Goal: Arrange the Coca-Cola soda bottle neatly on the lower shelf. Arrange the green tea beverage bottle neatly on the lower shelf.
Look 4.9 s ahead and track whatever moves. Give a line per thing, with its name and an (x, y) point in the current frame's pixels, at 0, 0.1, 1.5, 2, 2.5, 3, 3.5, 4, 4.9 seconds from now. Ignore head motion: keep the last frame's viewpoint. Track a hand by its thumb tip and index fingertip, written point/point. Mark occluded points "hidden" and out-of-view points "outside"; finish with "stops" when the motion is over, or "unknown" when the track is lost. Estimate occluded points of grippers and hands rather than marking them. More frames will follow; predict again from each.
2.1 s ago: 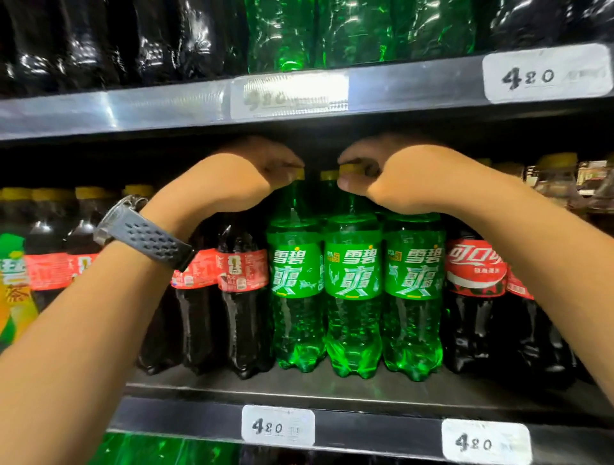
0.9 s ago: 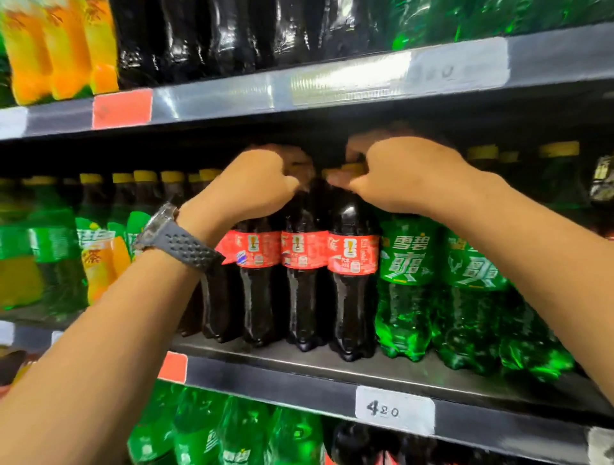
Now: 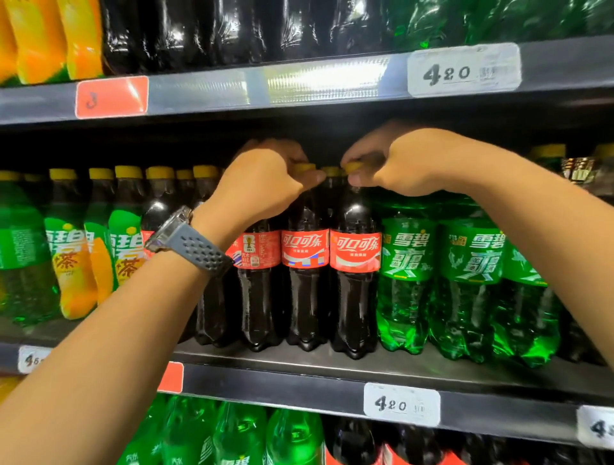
Coca-Cola bottle: (355, 259) (356, 260) (311, 269) (311, 269) (311, 269) (311, 269) (311, 269) hidden hidden
Coca-Cola bottle: (212, 283) (212, 283) (219, 256) (213, 256) stops
Coca-Cola bottle: (159, 216) (159, 216) (159, 216) (159, 216) (159, 216) (132, 250) (158, 253) (174, 256) (174, 256)
green and yellow Sprite tea bottle: (100, 244) (100, 244) (100, 244) (100, 244) (100, 244) (100, 244) (100, 244) (92, 246) (85, 249)
left hand: (324, 169)/(309, 165) (322, 168)/(313, 159) (220, 176)/(225, 173) (220, 174)/(221, 171) (199, 162)/(209, 159) (174, 175)/(178, 160) (102, 158)/(120, 153) (110, 180)/(120, 165) (104, 173)/(103, 172)
right hand: (346, 177)/(342, 175) (346, 177)/(341, 172) (233, 167)/(269, 171) (233, 182)/(253, 180) (214, 167)/(234, 156) (133, 178)/(167, 166) (149, 185)/(170, 172) (94, 160)/(127, 135) (103, 181)/(126, 176)

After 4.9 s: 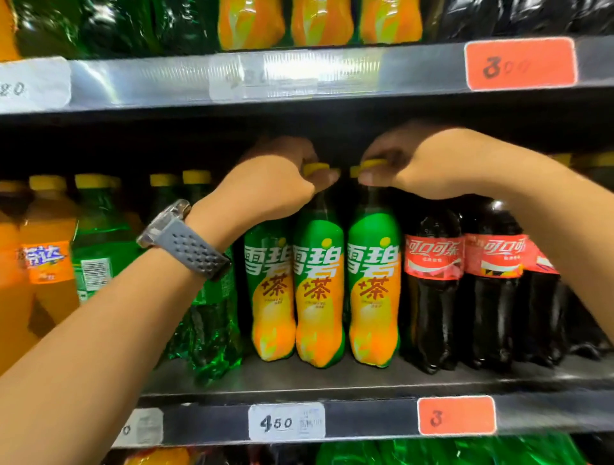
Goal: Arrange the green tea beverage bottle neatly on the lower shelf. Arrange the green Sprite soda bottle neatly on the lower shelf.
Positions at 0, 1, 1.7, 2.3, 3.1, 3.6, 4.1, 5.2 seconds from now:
green Sprite bottle: (209, 283) (209, 283) (208, 274) (208, 275) (210, 275) (208, 275) (220, 272) (218, 272)
green Sprite bottle: hidden (160, 286) (160, 286) (160, 286) (160, 286) (160, 271) (167, 268) (168, 272)
left hand: (337, 170)/(315, 170) (274, 161)/(282, 153) (210, 180)/(206, 158) (208, 181)/(206, 158) (182, 164)/(198, 149) (176, 184)/(181, 163) (181, 190)/(177, 182) (226, 185)/(242, 165)
right hand: (356, 179)/(359, 173) (305, 145)/(303, 139) (251, 176)/(280, 181) (240, 174)/(268, 175) (245, 179)/(261, 175) (160, 174)/(207, 168) (181, 192)/(212, 186) (245, 189)/(259, 192)

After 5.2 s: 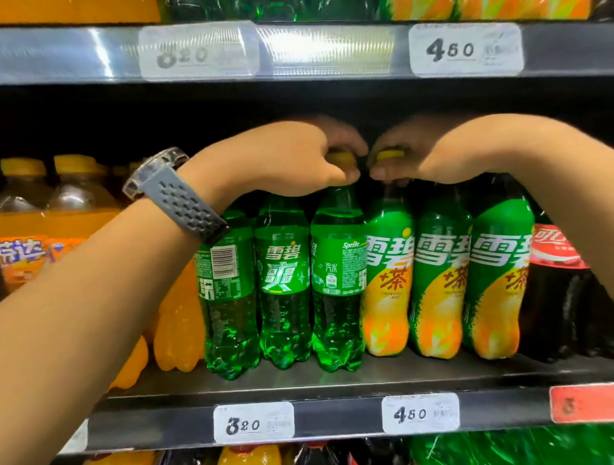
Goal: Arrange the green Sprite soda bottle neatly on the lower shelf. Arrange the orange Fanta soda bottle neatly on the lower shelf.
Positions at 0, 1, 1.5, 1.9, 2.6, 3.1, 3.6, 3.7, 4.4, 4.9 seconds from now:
green and yellow Sprite tea bottle: (388, 256) (391, 258) (364, 313) stops
orange Fanta bottle: (179, 297) (179, 297) (179, 297) (179, 297) (179, 297) (179, 297) (179, 297) (179, 297) (157, 265) (155, 263)
orange Fanta bottle: (84, 230) (84, 230) (84, 230) (84, 230) (84, 230) (84, 230) (84, 230) (84, 230) (78, 274) (85, 272)
left hand: (362, 168)/(368, 150) (363, 170)/(348, 156) (221, 167)/(244, 154) (246, 169)/(239, 163) (243, 171)/(234, 158) (238, 166)/(237, 161) (142, 122)/(158, 111) (101, 123)/(118, 107) (117, 167)/(118, 156) (120, 166)/(114, 152)
right hand: (368, 174)/(375, 179) (365, 176)/(369, 174) (262, 174)/(267, 161) (259, 179)/(283, 179) (263, 177)/(274, 182) (264, 177)/(265, 168) (178, 133)/(179, 109) (139, 136)/(149, 120) (130, 176)/(165, 166) (135, 171)/(160, 177)

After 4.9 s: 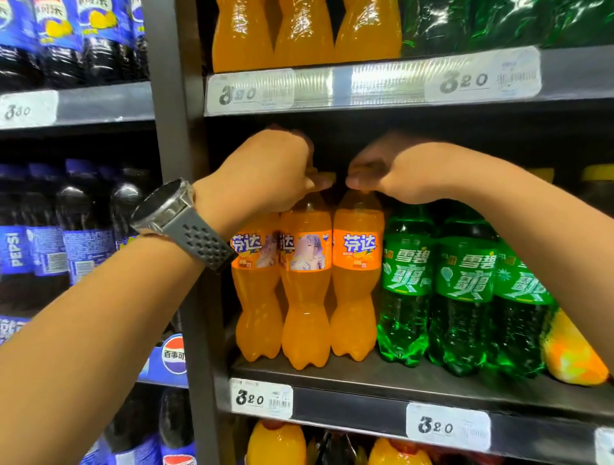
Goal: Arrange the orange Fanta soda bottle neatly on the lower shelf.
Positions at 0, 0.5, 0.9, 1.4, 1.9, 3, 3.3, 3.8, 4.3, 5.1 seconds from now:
left hand: (332, 175)/(316, 163) (325, 174)/(318, 167) (332, 176)/(319, 170) (327, 182)/(320, 171) (322, 179)/(321, 174) (317, 179)/(314, 176) (321, 177)/(320, 173) (313, 180)/(308, 181) (318, 180)/(312, 175) (326, 177)/(316, 173)
right hand: (343, 180)/(351, 185) (348, 179)/(349, 188) (341, 178)/(346, 175) (344, 183)/(345, 175) (342, 185)/(349, 180) (356, 185)/(345, 184) (343, 192)/(348, 184) (349, 188)/(342, 180) (338, 191)/(349, 179) (345, 186)/(345, 177)

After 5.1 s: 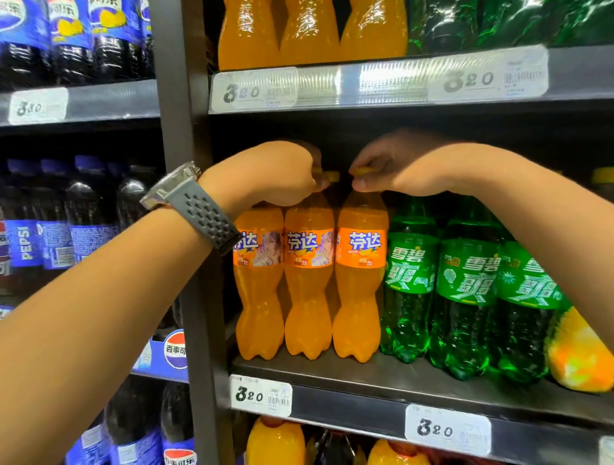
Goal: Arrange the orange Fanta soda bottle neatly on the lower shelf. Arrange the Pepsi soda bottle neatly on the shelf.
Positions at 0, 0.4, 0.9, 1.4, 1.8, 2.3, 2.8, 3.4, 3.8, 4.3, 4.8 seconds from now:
orange Fanta bottle: (258, 261) (258, 261) (258, 261) (260, 260) (259, 276) (262, 255) (260, 261) (271, 254) stops
left hand: (329, 176)/(320, 172) (307, 173)/(306, 166) (261, 174)/(278, 167) (261, 174)/(277, 165) (266, 194)/(289, 155) (317, 385)/(278, 338) (311, 372)/(271, 320) (202, 366)/(208, 334) (124, 327)/(97, 295) (160, 302)/(124, 254) (154, 302)/(123, 247)
right hand: (349, 186)/(349, 176) (349, 170)/(359, 178) (397, 183)/(394, 188) (398, 186)/(392, 187) (367, 167)/(373, 161) (354, 173)/(358, 163) (359, 180)/(353, 169) (261, 329)/(253, 307) (98, 380)/(130, 319) (164, 290)/(212, 260) (176, 298)/(213, 260)

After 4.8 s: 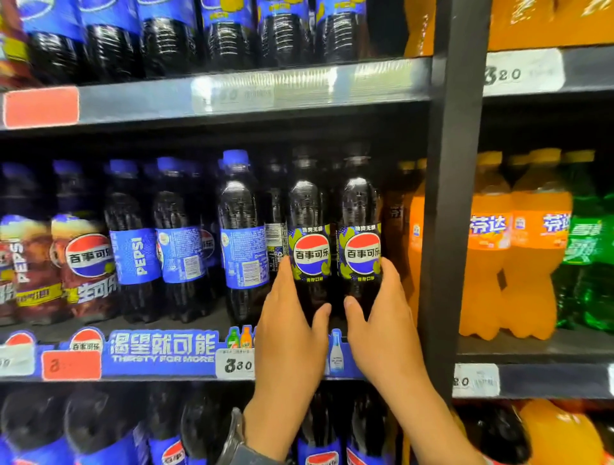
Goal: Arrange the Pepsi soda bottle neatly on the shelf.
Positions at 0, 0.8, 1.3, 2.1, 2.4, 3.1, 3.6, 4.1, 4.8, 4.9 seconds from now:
black lime Pepsi bottle: (360, 244) (332, 238) (332, 238) (332, 238) (332, 238) (332, 238) (332, 238) hidden hidden hidden
blue-label Pepsi bottle: (178, 243) (178, 243) (178, 243) (180, 242) (189, 245) (201, 246) (206, 249) stops
blue-label Pepsi bottle: (133, 244) (133, 244) (133, 244) (133, 244) (133, 244) (133, 244) (129, 246) (142, 246) (160, 247) (159, 247)
left hand: (329, 302)/(289, 248) (265, 299)/(241, 251) (253, 298)/(239, 239) (184, 281)/(159, 249) (187, 294)/(161, 255) (208, 294)/(183, 255) (127, 287)/(99, 256) (145, 293)/(112, 243) (150, 301)/(137, 256) (151, 302)/(136, 256)
right hand: (347, 295)/(377, 252) (252, 147)/(264, 132) (226, 162)/(229, 144) (149, 170)/(178, 146) (145, 170)/(174, 146) (168, 162)/(177, 159) (109, 171)/(137, 160) (93, 174)/(127, 159) (107, 168)/(147, 157) (107, 167)/(144, 158)

